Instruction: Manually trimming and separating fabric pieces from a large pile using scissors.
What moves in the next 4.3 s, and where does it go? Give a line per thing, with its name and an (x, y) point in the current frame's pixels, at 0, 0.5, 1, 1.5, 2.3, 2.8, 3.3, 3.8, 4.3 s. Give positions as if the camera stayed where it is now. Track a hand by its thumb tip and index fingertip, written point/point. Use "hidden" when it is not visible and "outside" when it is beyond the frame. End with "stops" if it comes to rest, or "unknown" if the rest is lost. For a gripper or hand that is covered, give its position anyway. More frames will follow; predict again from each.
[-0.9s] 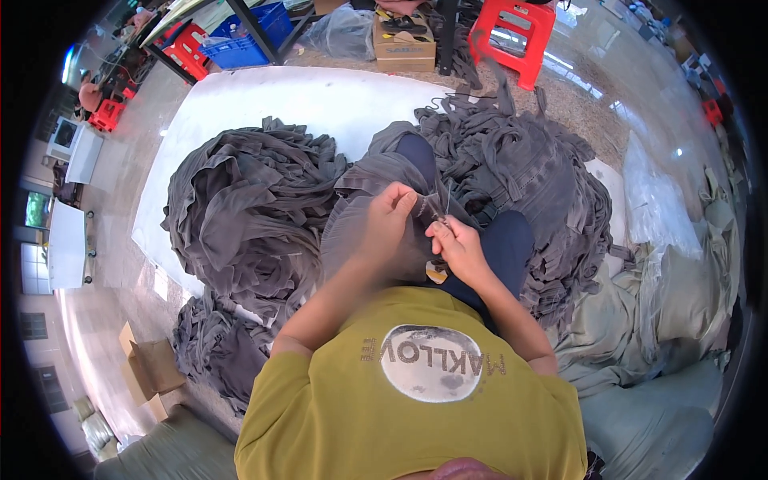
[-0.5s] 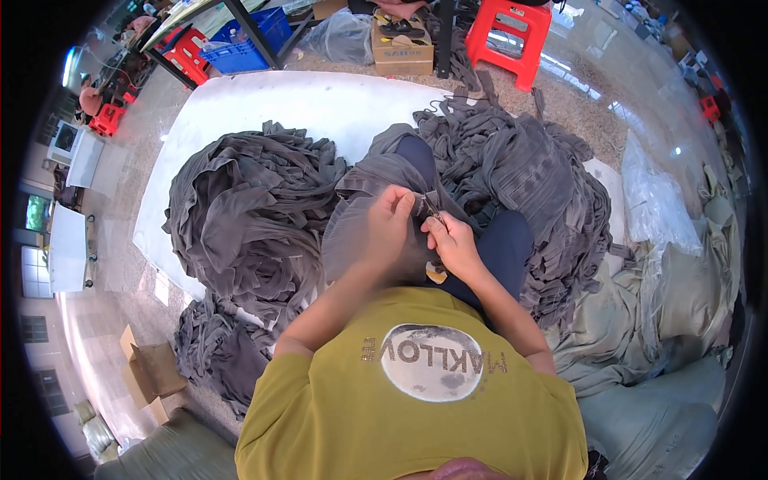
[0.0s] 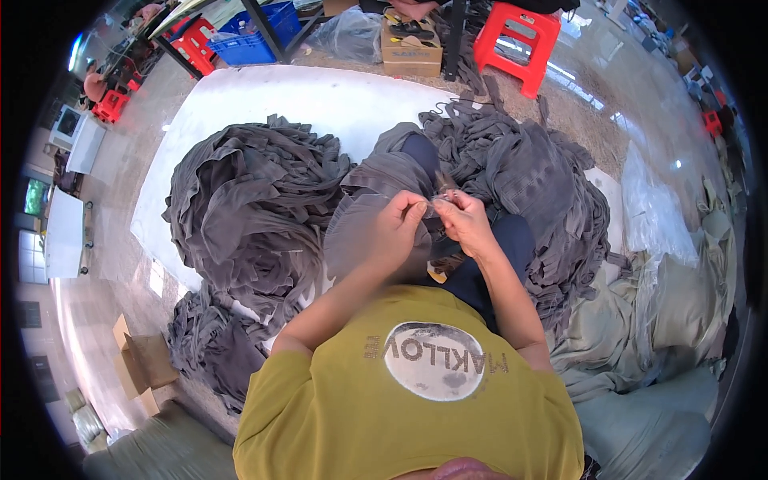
small thread snips: (444, 197) (521, 152) (530, 133) (466, 176) (508, 189) (508, 194) (492, 170) (461, 211) (436, 225)
gray pleated fabric garment: (368, 211) (407, 198) (405, 183) (373, 181) (393, 190) (374, 188) (370, 188) (362, 190) (361, 194)
left hand: (420, 207)/(422, 209) (367, 256)/(365, 262) (477, 181)/(470, 161) (417, 169)/(428, 167) (358, 196)/(358, 193) (421, 183)/(404, 156) (436, 188)/(424, 212) (422, 199)/(423, 206) (442, 212)/(444, 208)
right hand: (445, 198)/(443, 197) (509, 151)/(512, 158) (519, 137)/(515, 144) (448, 188)/(455, 169) (488, 195)/(490, 195) (484, 199)/(484, 192) (477, 172)/(481, 159) (448, 210)/(451, 196) (442, 229)/(446, 223)

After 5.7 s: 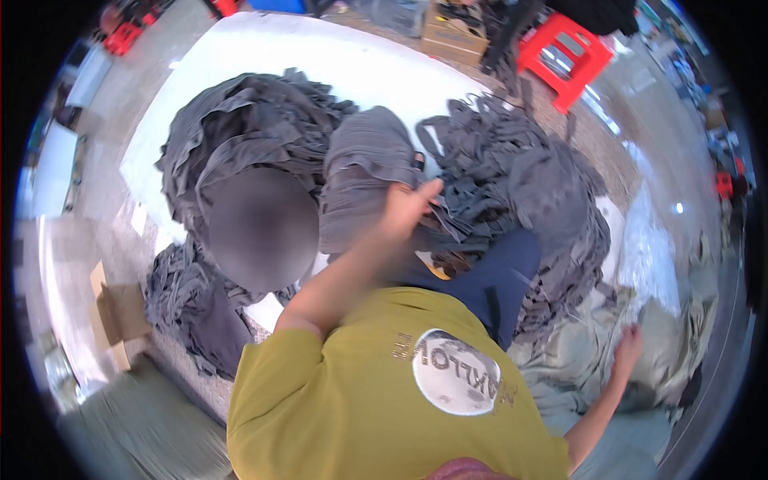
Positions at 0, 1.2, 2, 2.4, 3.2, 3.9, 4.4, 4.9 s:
small thread snips: hidden (442, 162) (350, 169) (340, 181) (354, 137) (358, 189) (362, 133) (362, 145)
gray pleated fabric garment: (370, 180) (377, 193) (367, 217) (361, 220) (372, 216) (394, 220) (368, 214) (369, 210)
left hand: (445, 188)/(438, 177) (379, 271)/(379, 265) (306, 204)/(309, 206) (264, 206)/(266, 206) (349, 198)/(339, 171) (362, 214)/(364, 199) (348, 183)/(349, 172) (305, 165)/(307, 169)
right hand: (627, 334)/(624, 337) (422, 170)/(427, 175) (347, 179)/(348, 178) (338, 193)/(345, 188) (344, 159)/(349, 158) (372, 179)/(374, 175) (353, 149)/(357, 148) (357, 157)/(363, 156)

